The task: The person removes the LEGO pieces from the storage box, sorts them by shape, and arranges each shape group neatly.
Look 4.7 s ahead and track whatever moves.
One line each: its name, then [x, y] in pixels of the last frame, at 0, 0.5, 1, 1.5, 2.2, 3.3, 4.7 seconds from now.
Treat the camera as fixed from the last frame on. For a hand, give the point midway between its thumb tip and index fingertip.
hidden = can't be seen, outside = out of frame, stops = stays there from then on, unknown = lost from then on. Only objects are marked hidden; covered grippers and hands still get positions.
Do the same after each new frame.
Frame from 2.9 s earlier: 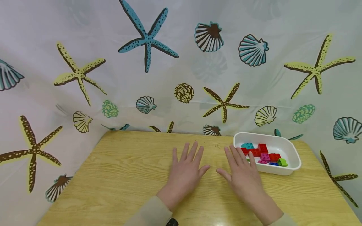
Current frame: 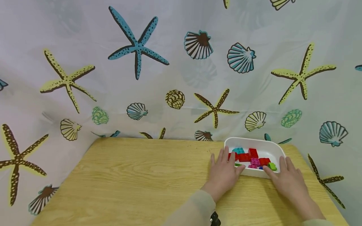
white plastic storage box: [255, 158] [249, 159] [242, 160] [234, 161] [218, 163] [210, 164] [210, 163]
right hand: [255, 157] [249, 158] [242, 159] [234, 161] [221, 163] [212, 158] [211, 159]

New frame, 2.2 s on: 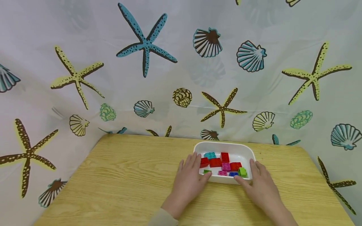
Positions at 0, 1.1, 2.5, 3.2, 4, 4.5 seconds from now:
white plastic storage box: [224, 163] [216, 163] stops
red LEGO brick: [203, 163] [203, 163] [203, 163] [202, 160] [201, 158] [200, 152]
left hand: [194, 159] [186, 159] [190, 157] [189, 158] [190, 156] [190, 149]
right hand: [227, 163] [218, 158] stops

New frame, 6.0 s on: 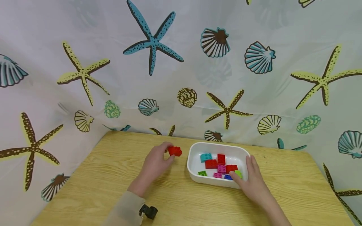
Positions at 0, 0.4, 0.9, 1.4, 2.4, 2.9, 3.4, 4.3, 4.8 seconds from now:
red LEGO brick: [175, 151] [173, 153] [176, 157] [177, 160] stops
left hand: [165, 148] [164, 149] [167, 152] [167, 155] [167, 154] [166, 154] [167, 153] [174, 147] [188, 148]

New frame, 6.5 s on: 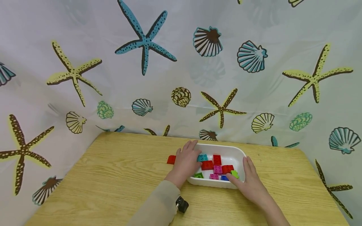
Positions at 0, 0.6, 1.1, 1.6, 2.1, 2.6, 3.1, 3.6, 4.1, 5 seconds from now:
turquoise LEGO brick: [202, 158] [202, 158] [202, 158] [203, 156] [202, 153] [195, 152] [181, 149] [170, 148] [162, 152] [161, 158]
left hand: [191, 153] [190, 154] [190, 154] [191, 152] [190, 150] [183, 149] [170, 146] [161, 144] [154, 148] [152, 152]

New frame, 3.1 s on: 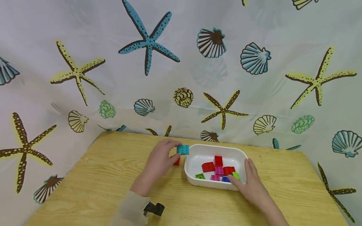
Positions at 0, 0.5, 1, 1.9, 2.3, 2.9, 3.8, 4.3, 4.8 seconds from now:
turquoise LEGO brick: [183, 149] [172, 148] [164, 153] [162, 158] stops
left hand: [172, 147] [162, 145] [155, 148] [153, 152] [153, 152] [153, 152] [160, 146] [180, 147] [196, 154]

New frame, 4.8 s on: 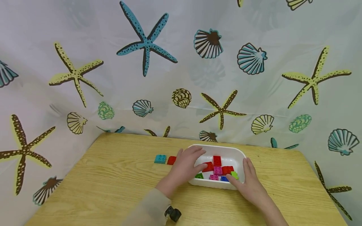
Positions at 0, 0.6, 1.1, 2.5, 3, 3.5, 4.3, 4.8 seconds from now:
red LEGO brick: [208, 166] [208, 166] [208, 166] [207, 166] [206, 161] [194, 157] [161, 151] [148, 151]
left hand: [194, 154] [197, 157] [196, 159] [194, 160] [193, 156] [183, 152] [152, 146] [141, 147]

